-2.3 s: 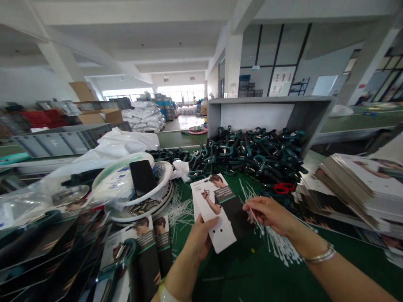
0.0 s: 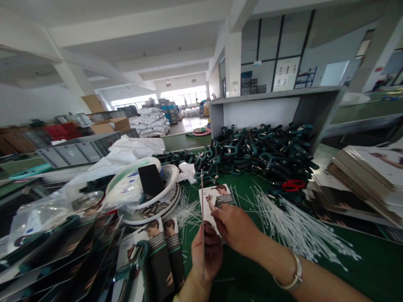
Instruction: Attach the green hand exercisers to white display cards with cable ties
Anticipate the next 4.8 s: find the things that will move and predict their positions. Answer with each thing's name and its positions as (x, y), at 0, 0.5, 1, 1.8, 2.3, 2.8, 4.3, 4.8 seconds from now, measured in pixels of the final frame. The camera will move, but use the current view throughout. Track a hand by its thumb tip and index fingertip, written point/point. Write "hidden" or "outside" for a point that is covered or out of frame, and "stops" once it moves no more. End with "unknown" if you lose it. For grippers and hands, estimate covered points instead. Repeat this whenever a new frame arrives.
white printed display card: (203, 225) (202, 225) (230, 223) (221, 210) (223, 212) (222, 211) (231, 211) (234, 217)
white cable tie: hidden hidden hidden (218, 175) (218, 181) (219, 180) (236, 191) (241, 193)
white cable tie: hidden hidden hidden hidden hidden (255, 210) (234, 220) (237, 229)
left hand: (205, 224)/(206, 223) (206, 224)/(207, 223) (216, 223)/(218, 217) (216, 205)/(211, 195) (212, 214)/(208, 202) (218, 207)/(218, 207) (221, 221)/(222, 219) (231, 228)/(231, 227)

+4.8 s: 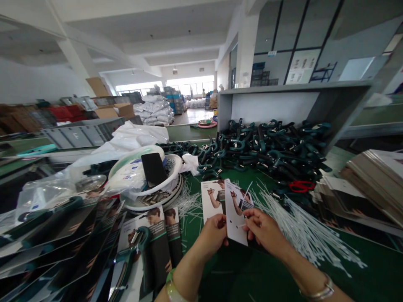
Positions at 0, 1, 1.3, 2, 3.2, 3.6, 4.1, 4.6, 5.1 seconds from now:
white printed display card: (238, 213) (228, 205) (229, 204) (221, 209) (222, 198) (223, 209) stops
green hand exerciser: hidden hidden hidden hidden hidden (258, 152) (220, 195) (223, 198) (222, 202)
white cable tie: (247, 190) (240, 188) (240, 188) (233, 185) hidden hidden (216, 176) (219, 183) (225, 190)
white cable tie: (241, 226) (228, 210) (239, 223) hidden (208, 215) (208, 215) (208, 215) hidden hidden
left hand: (235, 224)/(234, 223) (220, 204)/(223, 209) (235, 214)/(237, 218) (223, 211)/(219, 204) (217, 219)/(214, 205) (217, 219)/(214, 204) (212, 215)/(207, 202) (219, 189)/(217, 183) (223, 192)/(227, 189)
right hand: (245, 217)/(243, 216) (247, 222)/(243, 213) (250, 222)/(245, 213) (239, 231)/(233, 222) (265, 155)/(265, 156) (265, 150)/(262, 153) (233, 195)/(232, 193) (234, 207)/(226, 204) (226, 199)/(225, 200)

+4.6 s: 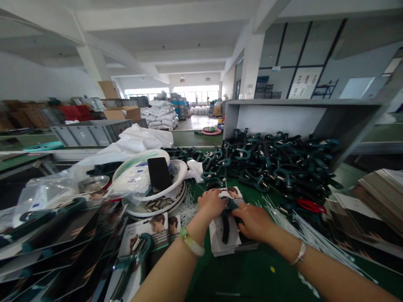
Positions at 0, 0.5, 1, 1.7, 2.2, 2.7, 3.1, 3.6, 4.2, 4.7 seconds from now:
green hand exerciser: (229, 210) (228, 214) (228, 214) (228, 214) (229, 215) (229, 219) (229, 219) (229, 218) stops
white cable tie: (225, 193) (231, 201) (230, 212) (230, 212) (230, 212) (227, 209) hidden hidden hidden hidden
left hand: (226, 199)/(223, 193) (229, 203)/(233, 200) (227, 210)/(232, 209) (226, 211)/(233, 210) (226, 212)/(233, 210) (224, 213)/(232, 208) (228, 210)/(231, 207) (228, 207)/(230, 207) (227, 217)/(226, 209) (231, 217)/(226, 213)
right hand: (241, 221)/(233, 216) (233, 211)/(231, 212) (231, 216)/(232, 219) (230, 214)/(233, 219) (230, 215)/(232, 219) (226, 213)/(232, 217) (229, 211)/(228, 209) (228, 209)/(226, 208) (231, 210)/(228, 212) (233, 224)/(233, 229)

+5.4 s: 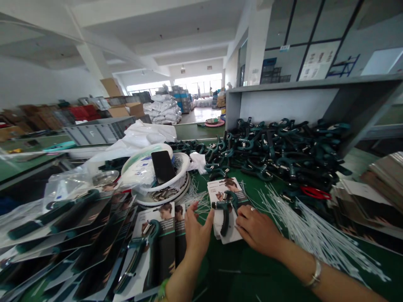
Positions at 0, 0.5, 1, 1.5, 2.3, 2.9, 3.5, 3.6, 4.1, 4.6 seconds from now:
white printed display card: (234, 211) (234, 211) (234, 211) (234, 211) (234, 211) (234, 211) (234, 211) (235, 210) (243, 216) (248, 213)
green hand exerciser: (230, 205) (228, 204) (228, 204) (228, 204) (230, 202) (231, 204) (232, 205) (233, 204) (241, 209) (242, 207)
left hand: (212, 210)/(203, 202) (219, 217)/(224, 215) (217, 217)/(223, 215) (218, 217)/(223, 215) (229, 219)/(232, 218) (224, 220)/(228, 219) (227, 224)/(230, 221) (230, 230)/(231, 220) (222, 222)/(221, 220) (227, 216)/(223, 217)
right hand: (238, 225)/(239, 226) (229, 214)/(228, 216) (229, 215)/(228, 217) (230, 214)/(228, 217) (239, 217)/(232, 220) (244, 207)/(241, 201) (245, 217)/(242, 220) (242, 215)/(238, 214) (236, 229)/(234, 234) (238, 224)/(236, 232)

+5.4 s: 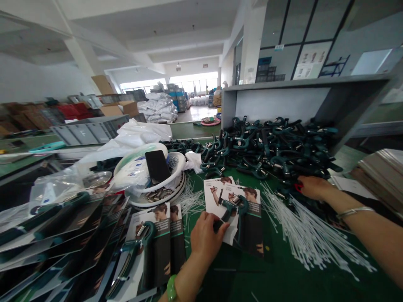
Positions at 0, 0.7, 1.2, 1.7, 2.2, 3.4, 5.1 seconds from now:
white printed display card: (242, 217) (241, 215) (242, 216) (242, 219) (240, 216) (237, 218) (117, 249)
green hand exerciser: (236, 210) (238, 205) (238, 205) (239, 208) (236, 206) (233, 210) (115, 233)
red-handled scissors: (300, 186) (263, 224) (256, 223) (258, 224) (252, 226) (245, 214) hidden
left hand: (224, 222)/(218, 221) (229, 213)/(229, 217) (234, 212)/(233, 218) (227, 209)/(227, 216) (235, 218)/(235, 220) (222, 217)/(217, 215) (163, 237)/(159, 223)
right hand: (300, 164)/(296, 168) (268, 227)/(256, 214) (260, 216)/(251, 211) (260, 225)/(252, 221) (254, 223)/(247, 215) (242, 229)/(240, 219) unknown

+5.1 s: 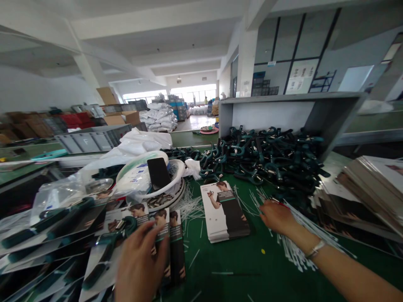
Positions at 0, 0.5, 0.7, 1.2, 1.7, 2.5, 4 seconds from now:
white printed display card: (224, 209) (225, 205) (221, 200) (229, 208) (231, 206) (227, 216) (227, 220)
white cable tie: hidden hidden (261, 202) (236, 220) (231, 228) (249, 198) hidden
left hand: (165, 237)/(161, 225) (210, 208)/(205, 209) (209, 204)/(206, 202) (225, 212)/(218, 206) (227, 212)/(220, 210) (226, 219)/(218, 207) (215, 224)/(218, 211)

